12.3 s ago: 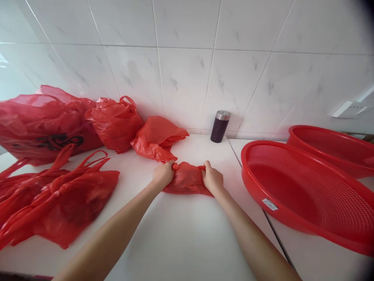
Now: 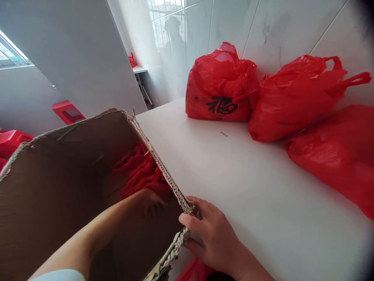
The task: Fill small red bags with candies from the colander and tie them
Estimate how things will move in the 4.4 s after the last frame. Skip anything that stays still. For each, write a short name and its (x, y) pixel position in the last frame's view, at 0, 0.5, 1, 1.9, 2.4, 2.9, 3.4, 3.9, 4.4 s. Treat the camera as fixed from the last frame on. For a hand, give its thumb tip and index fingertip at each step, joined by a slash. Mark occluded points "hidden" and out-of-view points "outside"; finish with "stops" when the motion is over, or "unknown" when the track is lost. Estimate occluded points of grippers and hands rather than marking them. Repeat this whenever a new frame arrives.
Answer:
large loose red plastic bag: (339, 156) (339, 156) (343, 150) (350, 242) outside outside (350, 211) (352, 204) outside
right hand: (184, 239)/(180, 220) (175, 248)/(172, 217) outside outside unknown

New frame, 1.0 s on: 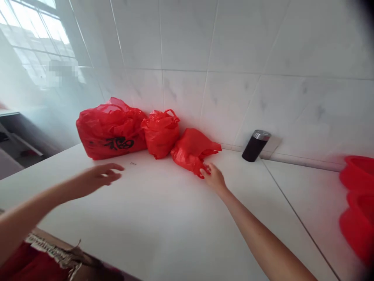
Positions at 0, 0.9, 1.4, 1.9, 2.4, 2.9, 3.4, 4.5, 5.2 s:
large loose red plastic bag: (194, 151) (204, 196) (212, 206) (215, 201) (200, 181) (196, 178) (199, 182) (204, 159) (197, 141)
small empty red bag: hidden hidden hidden hidden (247, 173) (265, 172) (273, 167) (273, 167) (279, 167)
small empty red bag: hidden hidden hidden hidden hidden hidden hidden (244, 186) (238, 175)
right hand: (201, 170)/(201, 166) (218, 191)/(226, 174) unknown

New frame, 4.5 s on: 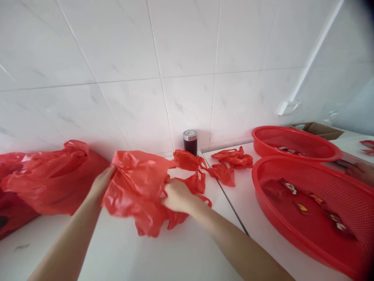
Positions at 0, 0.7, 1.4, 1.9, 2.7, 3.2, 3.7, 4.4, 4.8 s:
large loose red plastic bag: (139, 187) (128, 168) (124, 171) stops
small empty red bag: (234, 158) (213, 162) (195, 162) (191, 199) (185, 280) outside (180, 275) (154, 266) outside
small empty red bag: (188, 197) (180, 188) (149, 180) (160, 189) stops
left hand: (120, 166)/(120, 168) (151, 184)/(149, 173) (172, 184)/(176, 174) (187, 196)/(178, 172) (182, 250)/(193, 250) outside outside outside/(124, 256) outside/(146, 254)
right hand: (156, 198)/(154, 194) (215, 175)/(214, 174) (212, 159)/(207, 153) (221, 200)/(222, 204) (187, 262)/(176, 245) outside (202, 224)/(201, 211) (214, 249)/(188, 229) unknown

